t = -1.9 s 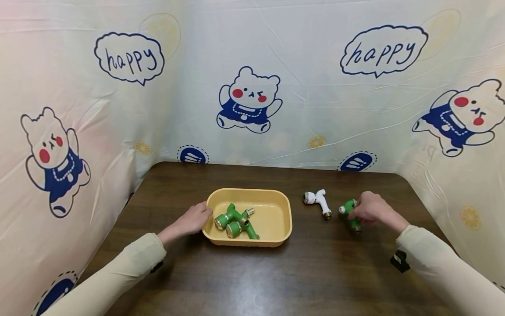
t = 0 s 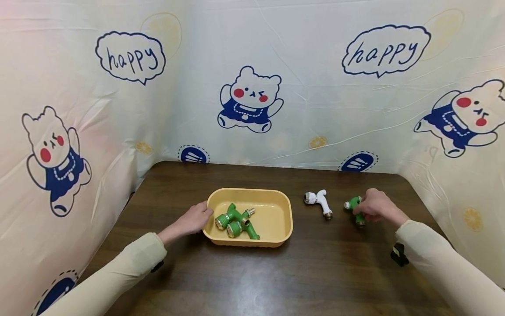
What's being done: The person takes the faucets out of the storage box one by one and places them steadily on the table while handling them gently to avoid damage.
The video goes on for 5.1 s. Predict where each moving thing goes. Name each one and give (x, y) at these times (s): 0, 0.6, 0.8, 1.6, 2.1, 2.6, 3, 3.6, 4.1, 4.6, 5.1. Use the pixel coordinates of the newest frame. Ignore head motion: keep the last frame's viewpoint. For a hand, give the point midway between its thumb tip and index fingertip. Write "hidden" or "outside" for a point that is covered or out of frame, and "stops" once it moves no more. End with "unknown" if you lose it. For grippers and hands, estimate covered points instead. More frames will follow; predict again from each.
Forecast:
right hand: (352, 214) (350, 211) (350, 210) (348, 210) (347, 210) (347, 209) (346, 209) (344, 209) (347, 207) (336, 207) (323, 207)

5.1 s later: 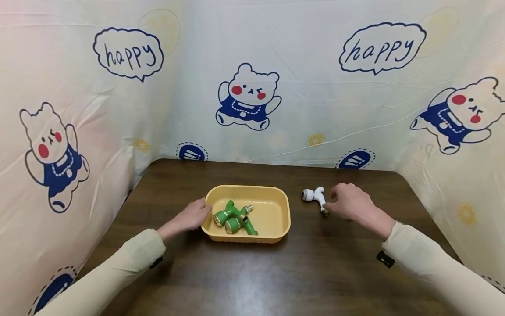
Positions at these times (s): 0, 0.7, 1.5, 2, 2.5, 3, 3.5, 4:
right hand: (321, 203) (309, 205) (300, 208) (295, 208) (289, 208) (283, 207) (273, 202) (266, 202)

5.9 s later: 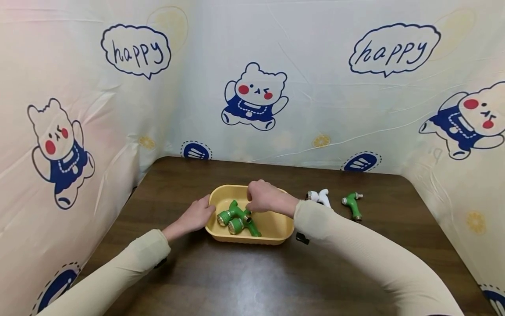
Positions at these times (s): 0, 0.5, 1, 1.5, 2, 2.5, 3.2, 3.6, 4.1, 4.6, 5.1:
right hand: (244, 205) (240, 206) (236, 207) stops

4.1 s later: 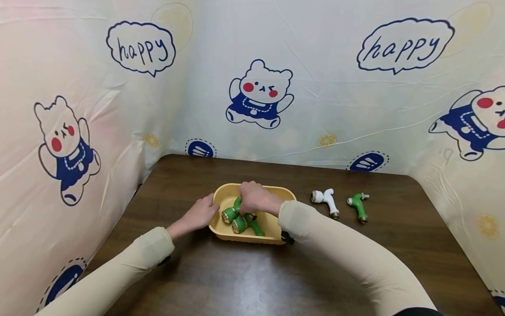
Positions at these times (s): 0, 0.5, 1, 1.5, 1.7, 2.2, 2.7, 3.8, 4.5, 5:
large green faucet with metal ends: (238, 209) (238, 208) (239, 208) (242, 208) (243, 208) (245, 209) (247, 209) (253, 209) (257, 210) (259, 210)
right hand: (237, 207) (238, 208) (238, 209) (241, 211) (243, 210) (247, 210) (249, 211) (254, 214) stops

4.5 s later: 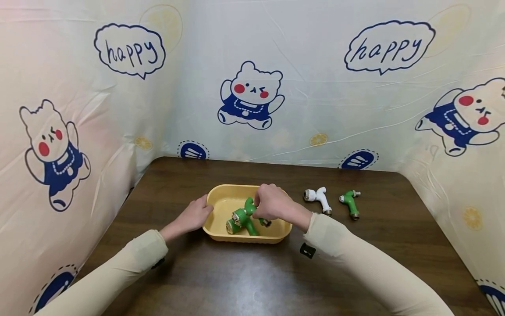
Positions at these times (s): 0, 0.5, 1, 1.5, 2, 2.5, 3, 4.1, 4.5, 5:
large green faucet with metal ends: (250, 210) (253, 210) (255, 210) (259, 209) (265, 209) (268, 210) (271, 210) (285, 214) (289, 216) (297, 220)
right hand: (250, 216) (251, 216) (254, 216) (257, 215) (264, 217) (266, 217) (271, 218) (283, 222) (287, 223) (294, 228)

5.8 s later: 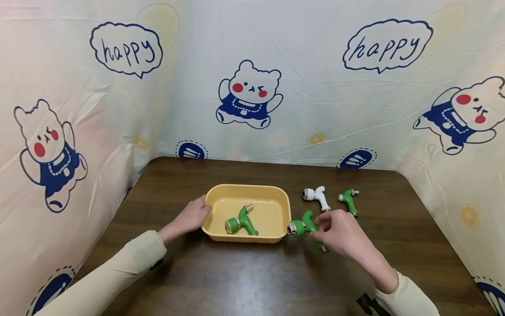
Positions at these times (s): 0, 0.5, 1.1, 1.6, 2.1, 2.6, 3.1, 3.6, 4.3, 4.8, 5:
large green faucet with metal ends: (308, 224) (314, 227) (319, 228) (322, 232) (323, 234) (323, 233) (325, 233) stops
right hand: (306, 232) (311, 235) (316, 237) (318, 240) (319, 240) (320, 239) (321, 238) (322, 239) stops

